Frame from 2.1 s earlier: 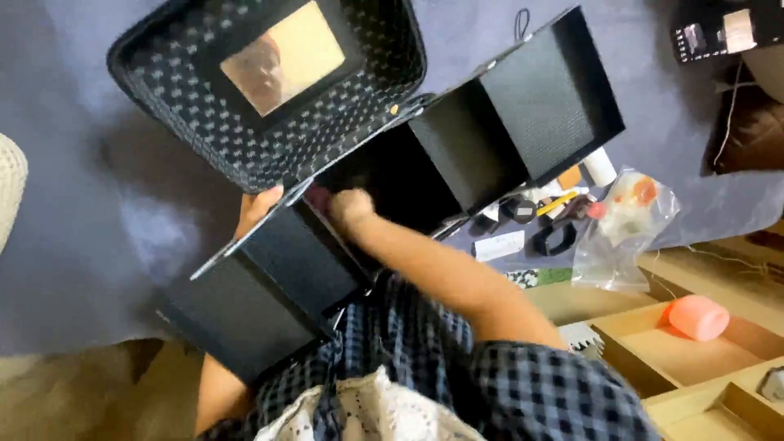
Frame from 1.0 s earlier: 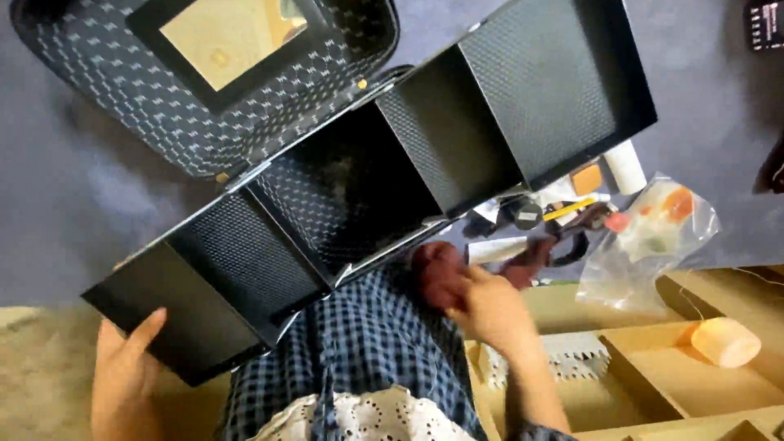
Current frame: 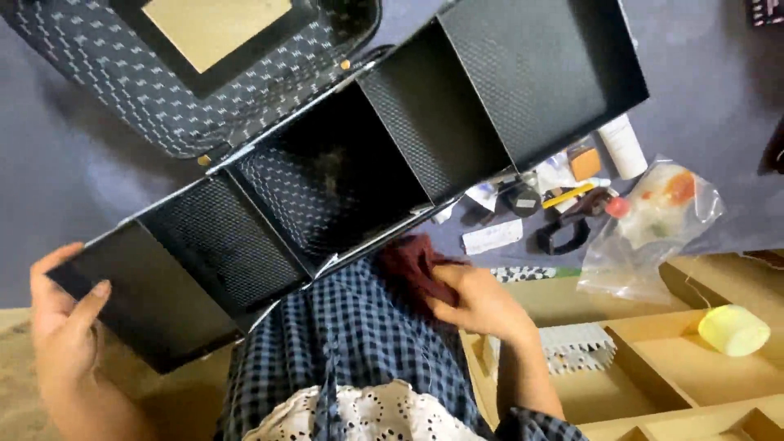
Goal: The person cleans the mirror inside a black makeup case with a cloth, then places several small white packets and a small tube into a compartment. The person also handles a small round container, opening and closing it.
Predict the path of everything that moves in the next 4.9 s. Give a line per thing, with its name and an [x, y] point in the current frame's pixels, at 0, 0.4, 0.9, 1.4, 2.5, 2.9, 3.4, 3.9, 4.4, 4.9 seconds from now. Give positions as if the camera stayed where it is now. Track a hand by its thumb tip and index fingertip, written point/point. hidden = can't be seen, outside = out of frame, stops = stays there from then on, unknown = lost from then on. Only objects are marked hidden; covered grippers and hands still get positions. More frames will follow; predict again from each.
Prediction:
black makeup case with mirror and fold-out trays: [328, 178] [330, 170] [319, 178] [319, 178] [334, 181] [339, 185] [330, 183] [322, 192] [331, 194] [332, 180]
maroon cloth: [414, 267] [433, 310] [561, 320] outside outside outside [255, 81] outside [360, 117] [258, 180]
left hand: [103, 285]/[72, 249] [95, 280]/[89, 247] outside [71, 41]/outside [140, 110]/[64, 11] [136, 115]/[64, 19] [124, 113]/outside [93, 115]/outside [131, 126]/[33, 7] [129, 119]/[33, 12]
right hand: [432, 300]/[449, 300] [477, 417]/[487, 402] outside/[756, 343] outside [245, 36]/outside [293, 63]/[290, 25] [142, 123]/[112, 87] outside [307, 45]/[341, 44] [155, 142]/[199, 129]

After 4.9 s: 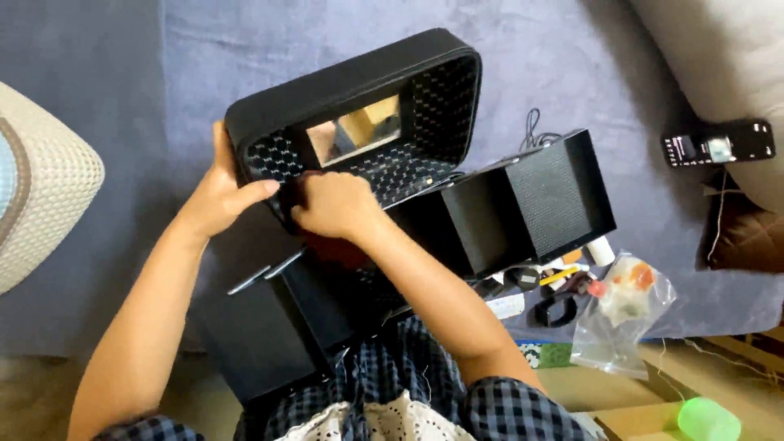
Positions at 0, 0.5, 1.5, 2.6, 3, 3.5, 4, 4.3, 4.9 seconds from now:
maroon cloth: [328, 243] [296, 187] [361, 199] [485, 328] [425, 318] stops
white cotton pad: hidden hidden hidden hidden hidden hidden [598, 263] [472, 177] [351, 109]
left hand: [279, 188]/[244, 119] [302, 190]/[242, 110] [286, 190]/[233, 107] [252, 136]/[252, 145] [250, 157]/[241, 134] [220, 167]/[206, 133] [227, 189]/[212, 152] [255, 144]/[205, 117] [277, 180]/[237, 124]
right hand: [296, 205]/[315, 199] [281, 178]/[287, 162] [367, 166]/[383, 164] [507, 329]/[500, 321] [519, 296]/[511, 285] [549, 216]/[553, 209] [596, 276]/[618, 268] [501, 185]/[506, 179] [314, 158]/[348, 113]

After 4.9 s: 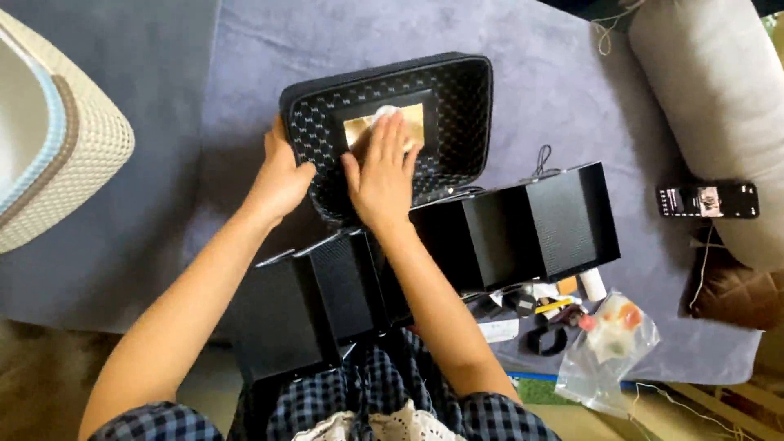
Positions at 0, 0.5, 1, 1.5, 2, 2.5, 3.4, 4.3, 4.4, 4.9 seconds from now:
white cotton pad: [386, 116] [362, 129] [424, 117] [420, 143] [388, 150] [361, 150] [353, 137] [405, 132] [368, 141] [364, 130]
right hand: [344, 156]/[382, 119] [347, 166]/[356, 125] [397, 152]/[418, 115] [391, 170]/[414, 150] [385, 175]/[383, 159] [365, 178]/[349, 159] [364, 168]/[358, 141] [392, 167]/[393, 136] [372, 172]/[371, 141] [362, 165]/[370, 132]

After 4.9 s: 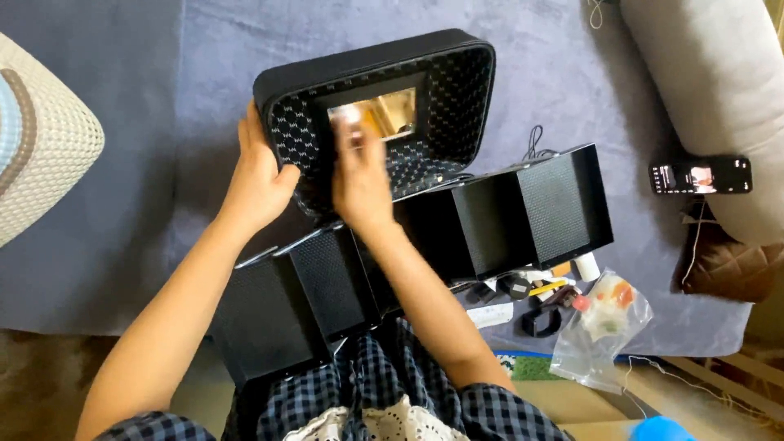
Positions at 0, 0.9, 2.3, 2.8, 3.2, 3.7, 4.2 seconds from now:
white cotton pad: [349, 115] [409, 100] [384, 158] [410, 126] [371, 108] [344, 148] [406, 114]
right hand: [350, 152]/[356, 116] [410, 130]/[406, 99] [386, 160]/[382, 154] [411, 126]/[418, 120] [361, 120]/[361, 112] [344, 144]/[338, 147] [401, 130]/[400, 127]

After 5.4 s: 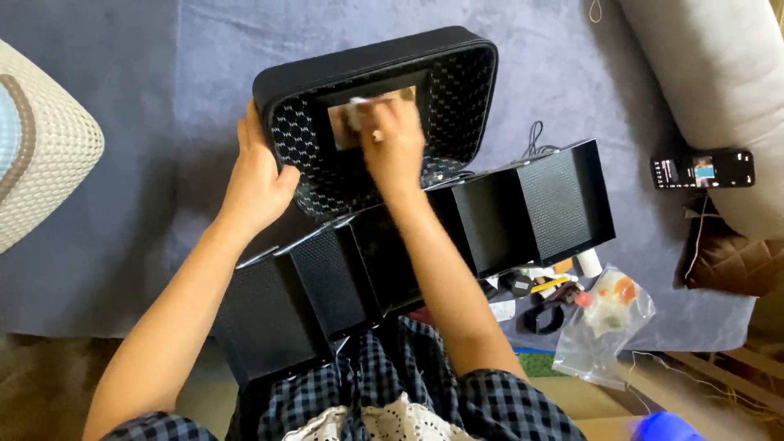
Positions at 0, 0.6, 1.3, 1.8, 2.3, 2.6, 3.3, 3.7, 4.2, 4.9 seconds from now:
black makeup case with mirror and fold-out trays: [410, 247] [411, 248] [410, 249] [409, 248] [408, 247] [405, 249] [402, 244] [405, 245] [403, 242] [400, 228]
white cotton pad: [358, 110] [375, 124] [386, 112] [361, 107] [338, 118] [422, 128] [436, 317] [418, 316] [409, 309] [399, 294]
left hand: [287, 176]/[255, 97] [290, 174]/[256, 103] [291, 175]/[255, 98] [286, 171]/[260, 97] [284, 167]/[262, 95] [287, 144]/[270, 75] [309, 103]/[312, 41] [309, 107]/[314, 34] [307, 108]/[310, 37] [302, 109]/[304, 90]
right hand: [370, 113]/[366, 111] [381, 146]/[383, 128] [382, 109]/[385, 105] [372, 120]/[376, 116] [341, 121]/[343, 117] [427, 136]/[430, 135] [440, 317]/[440, 318] [425, 317]/[425, 316] [417, 310]/[415, 308] [410, 294]/[407, 293]

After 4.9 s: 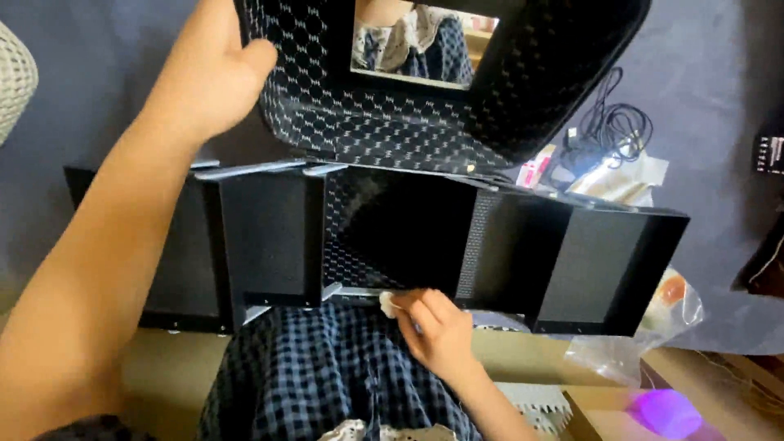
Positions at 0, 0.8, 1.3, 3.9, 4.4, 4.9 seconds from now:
black makeup case with mirror and fold-out trays: [394, 228] [395, 234] [395, 243] [391, 248] stops
small white packet: hidden hidden hidden [470, 266] [470, 266] [488, 302]
left hand: [255, 50]/[261, 16] [267, 39]/outside [271, 39]/outside [33, 369]/outside [230, 416]/[229, 378] [413, 360]/[428, 344]
right hand: [401, 304]/[398, 303] [401, 301]/[399, 302] [405, 317]/[402, 313] [645, 311]/[645, 280] [508, 288]/[505, 285] [488, 317]/[490, 310]

